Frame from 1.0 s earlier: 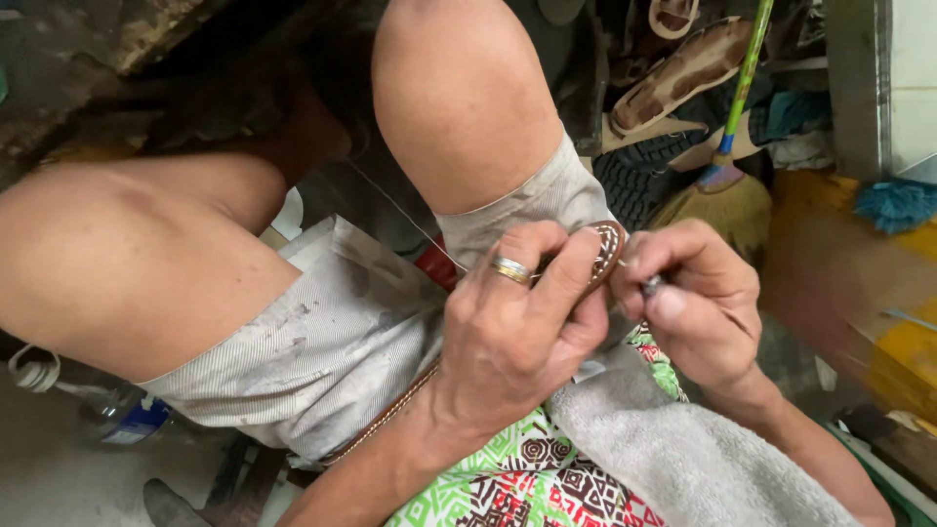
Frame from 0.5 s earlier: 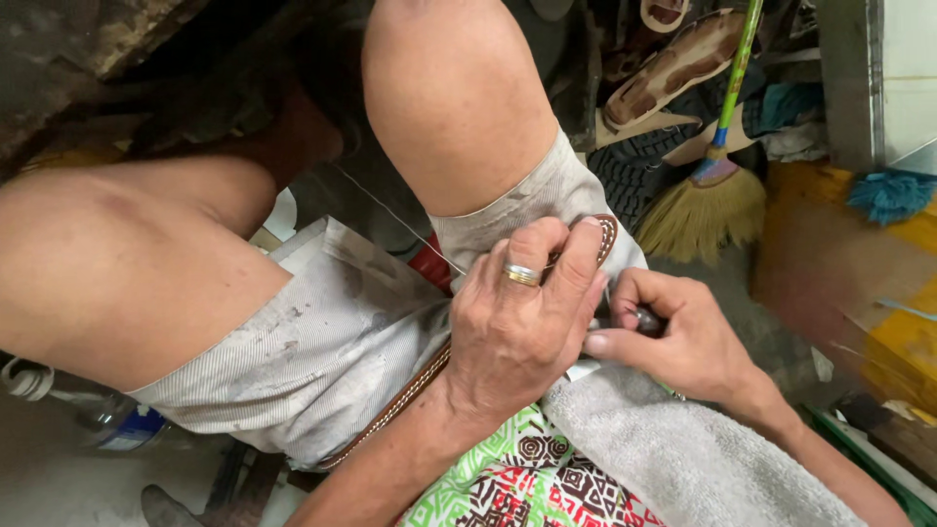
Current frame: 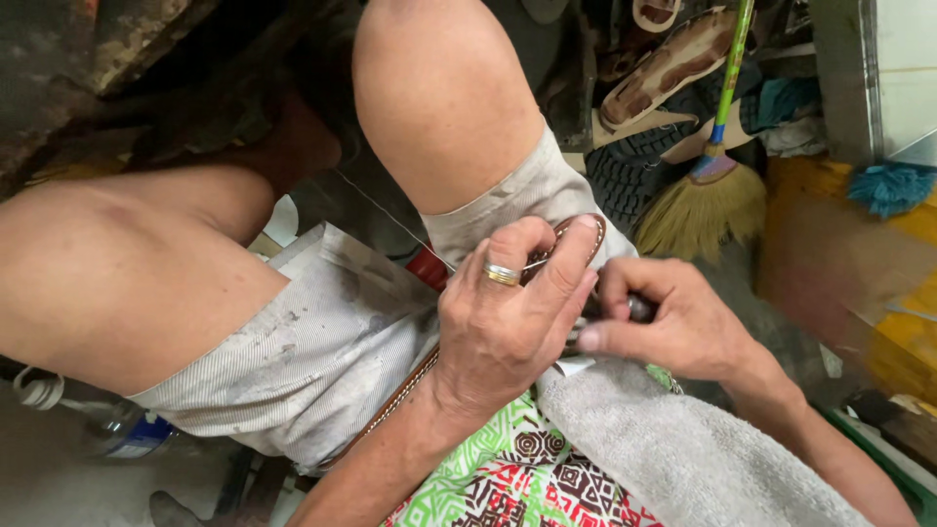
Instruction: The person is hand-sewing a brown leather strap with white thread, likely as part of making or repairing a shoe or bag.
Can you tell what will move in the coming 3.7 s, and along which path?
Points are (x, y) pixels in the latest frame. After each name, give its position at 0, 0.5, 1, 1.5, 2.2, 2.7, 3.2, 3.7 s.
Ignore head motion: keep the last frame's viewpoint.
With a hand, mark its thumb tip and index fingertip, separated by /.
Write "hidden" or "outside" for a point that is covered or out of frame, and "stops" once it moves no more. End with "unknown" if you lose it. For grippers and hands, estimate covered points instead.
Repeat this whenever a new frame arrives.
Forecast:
dark-handled sewing awl: (634, 307) (640, 263) (671, 260) (666, 262) (660, 240) (659, 250) (660, 262) (673, 253)
left hand: (584, 262)/(587, 223) (594, 261)/(604, 228) (587, 262)/(581, 227) (586, 261)/(576, 226) stops
right hand: (579, 336)/(634, 318) (598, 276)/(626, 262) (627, 256)/(630, 236) (627, 246)/(617, 233) (621, 237)/(614, 233) (592, 255)/(621, 244) (588, 261)/(625, 256) (611, 260)/(622, 244)

